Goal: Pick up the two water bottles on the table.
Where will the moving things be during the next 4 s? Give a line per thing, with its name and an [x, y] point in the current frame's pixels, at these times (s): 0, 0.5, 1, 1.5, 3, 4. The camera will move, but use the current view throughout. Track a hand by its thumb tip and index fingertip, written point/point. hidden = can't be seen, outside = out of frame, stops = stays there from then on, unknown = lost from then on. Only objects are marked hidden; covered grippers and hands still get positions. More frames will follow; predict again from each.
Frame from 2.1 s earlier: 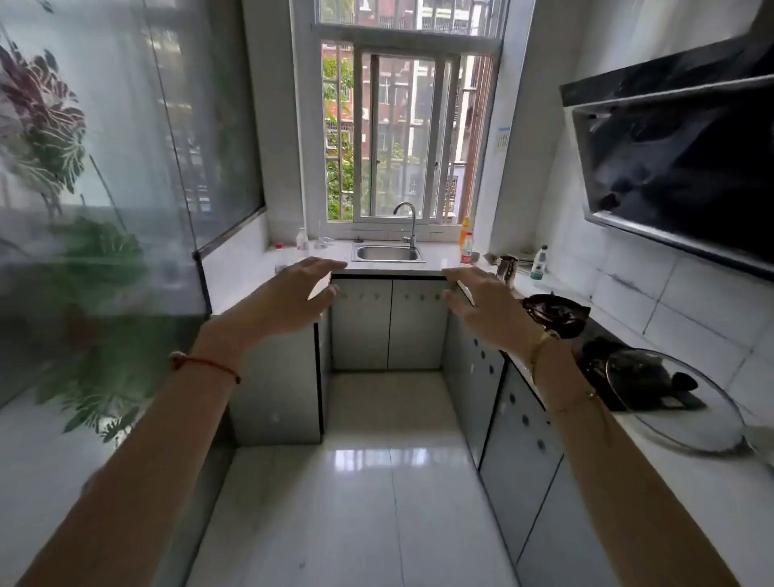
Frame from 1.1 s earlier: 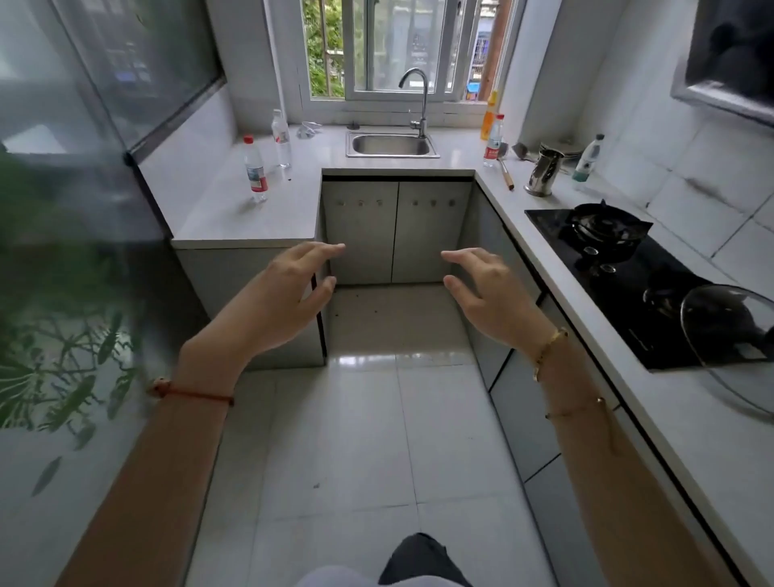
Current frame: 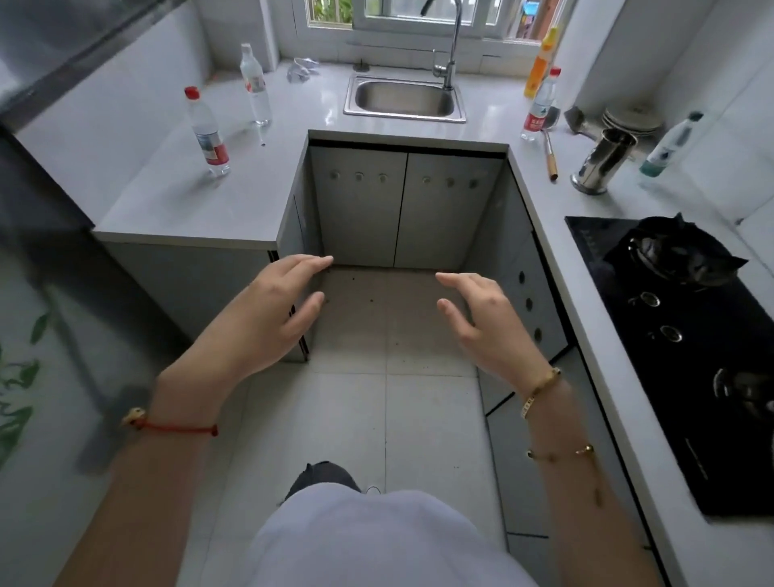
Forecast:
left hand: [320, 291]/[331, 253] [321, 227]/[330, 199] [302, 144]/[306, 123] [286, 120]/[288, 103] [258, 72]/[245, 60] [202, 95]/[200, 88]
right hand: [442, 301]/[438, 275] [419, 236]/[415, 221] [377, 146]/[375, 137] [345, 118]/[342, 112] [286, 61]/[275, 60] [245, 53]/[237, 55]

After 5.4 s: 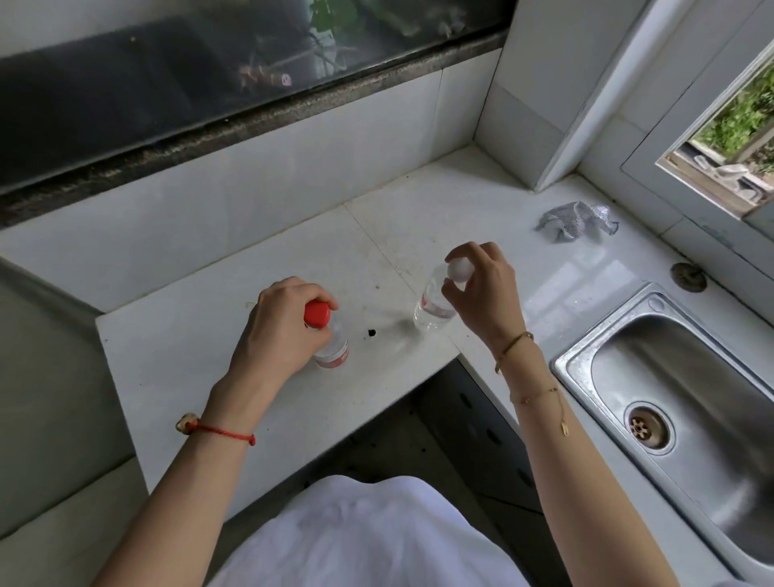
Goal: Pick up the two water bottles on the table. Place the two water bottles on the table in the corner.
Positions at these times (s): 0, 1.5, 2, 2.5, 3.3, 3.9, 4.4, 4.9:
red-capped water bottle: [328, 339] outside outside outside hidden hidden hidden hidden
white-capped water bottle: [440, 298] outside outside outside hidden hidden hidden hidden
left hand: [322, 329]/[336, 307] outside outside unknown
right hand: [451, 283]/[452, 263] outside outside unknown

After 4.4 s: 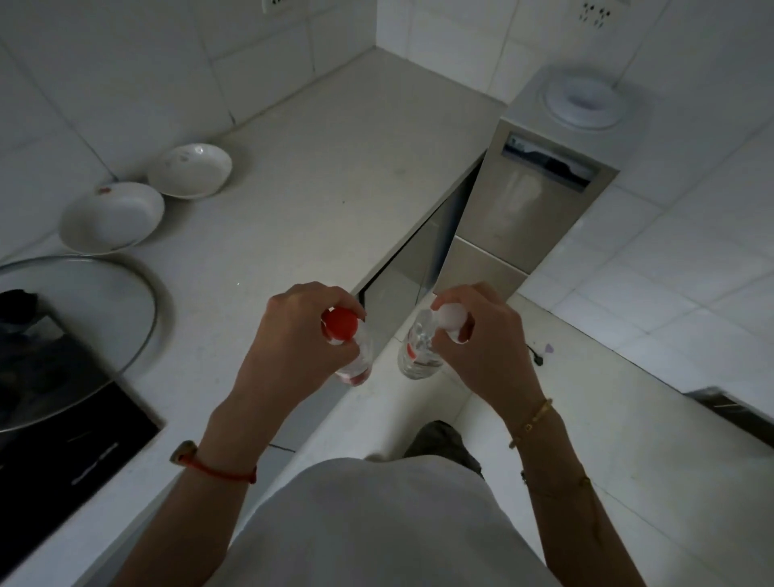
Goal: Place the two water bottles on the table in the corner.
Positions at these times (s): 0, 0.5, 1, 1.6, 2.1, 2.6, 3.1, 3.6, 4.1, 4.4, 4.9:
red-capped water bottle: [351, 350] [410, 255] [466, 183] [449, 141] [432, 107] [425, 62] [402, 18] outside [380, 5] stops
white-capped water bottle: [426, 344] [468, 240] [510, 166] [484, 125] [464, 93] [448, 48] [420, 5] outside outside outside outside
left hand: [354, 349]/[360, 317] [420, 243]/[426, 217] [474, 167]/[479, 143] [458, 122]/[457, 100] [441, 88]/[442, 67] [431, 42]/[430, 25] [405, 0]/outside outside outside outside outside
right hand: [435, 334]/[439, 309] [483, 225]/[482, 204] [519, 152]/[515, 132] [490, 109]/[486, 92] [468, 80]/[465, 64] [453, 40]/[446, 24] outside outside outside outside outside

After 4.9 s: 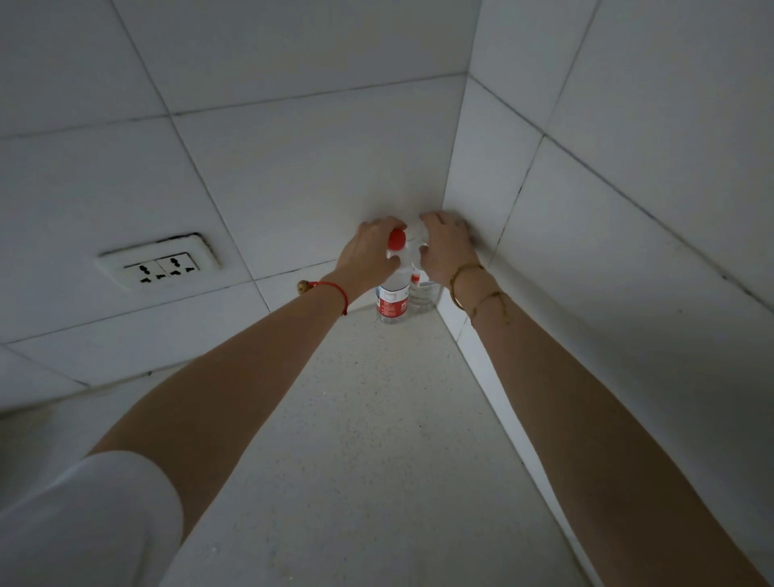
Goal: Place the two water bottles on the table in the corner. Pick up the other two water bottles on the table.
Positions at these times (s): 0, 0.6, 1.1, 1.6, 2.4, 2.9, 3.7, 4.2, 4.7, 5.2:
left hand: [391, 258]/[402, 226] [350, 303]/[352, 263] [159, 488]/[182, 422] outside unknown
right hand: [424, 248]/[424, 215] [416, 272]/[413, 250] [302, 439]/[301, 385] outside unknown

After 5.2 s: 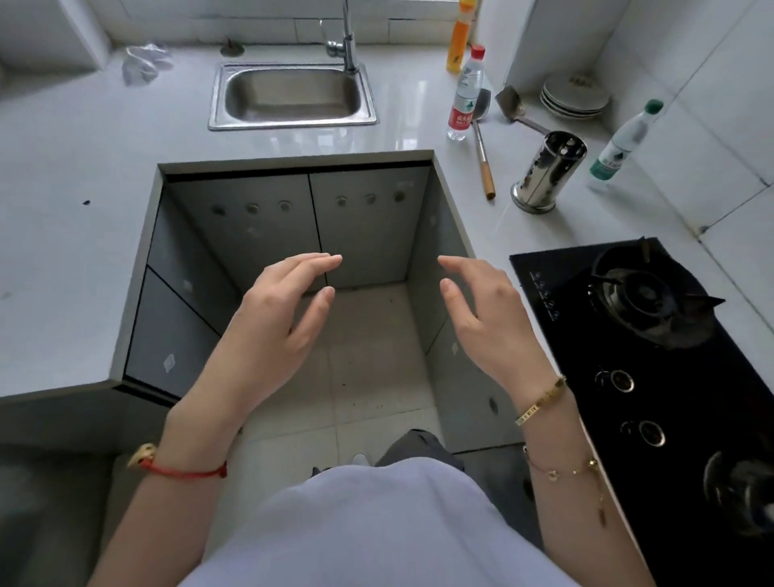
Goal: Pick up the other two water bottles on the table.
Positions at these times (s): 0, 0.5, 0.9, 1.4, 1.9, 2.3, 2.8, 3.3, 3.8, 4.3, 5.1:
red-capped water bottle: [464, 96] [464, 96] [464, 96] [464, 96] [464, 96] [464, 96] [466, 106] [488, 80] [536, 93] [545, 104] [507, 98]
green-capped water bottle: [624, 143] [624, 143] [624, 143] [624, 143] [624, 143] [624, 143] [624, 143] [624, 143] [624, 143] [615, 146] [574, 98]
left hand: [329, 291]/[339, 258] [352, 184]/[364, 165] [393, 90]/[404, 75] [435, 47]/[447, 38] [454, 26]/[469, 12] [474, 41]/[490, 27] [476, 60]/[488, 52] [503, 28]/[518, 17] [556, 43]/[570, 32] [567, 55]/[581, 44] [529, 50]/[542, 37]
right hand: [447, 280]/[440, 256] [439, 190]/[437, 175] [465, 106]/[462, 97] [487, 70]/[487, 66] [490, 42]/[495, 42] [506, 37]/[513, 40] [524, 46]/[530, 49] [567, 44]/[574, 46] [646, 72]/[656, 73] [646, 103]/[647, 101] [599, 57]/[603, 49]

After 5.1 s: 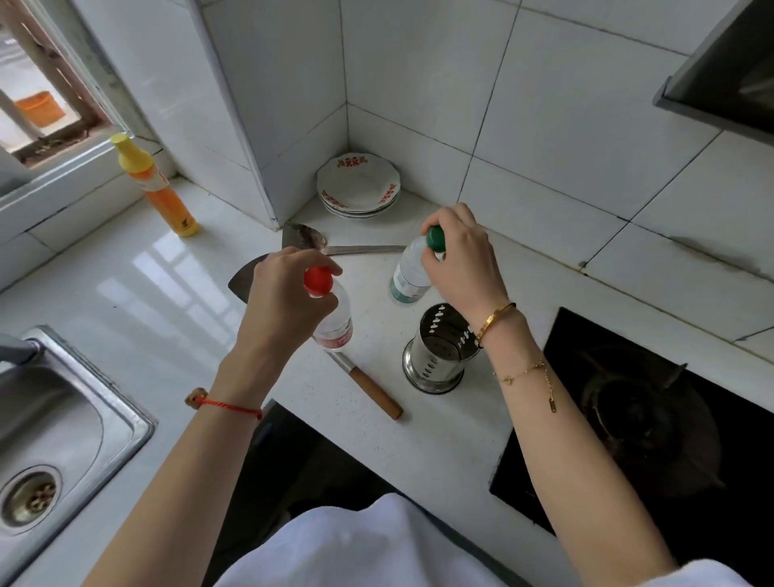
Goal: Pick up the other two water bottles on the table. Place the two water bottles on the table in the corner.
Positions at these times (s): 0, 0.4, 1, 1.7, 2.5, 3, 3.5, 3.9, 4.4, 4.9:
red-capped water bottle: [329, 312] [291, 358] [273, 491] outside outside outside hidden hidden hidden hidden
green-capped water bottle: [415, 269] [384, 334] [373, 518] outside hidden hidden hidden hidden hidden hidden
left hand: [335, 298]/[337, 267] [291, 353]/[297, 318] [271, 503]/[292, 468] outside unknown
right hand: [435, 247]/[430, 233] [394, 315]/[386, 301] [372, 531]/[373, 510] outside unknown

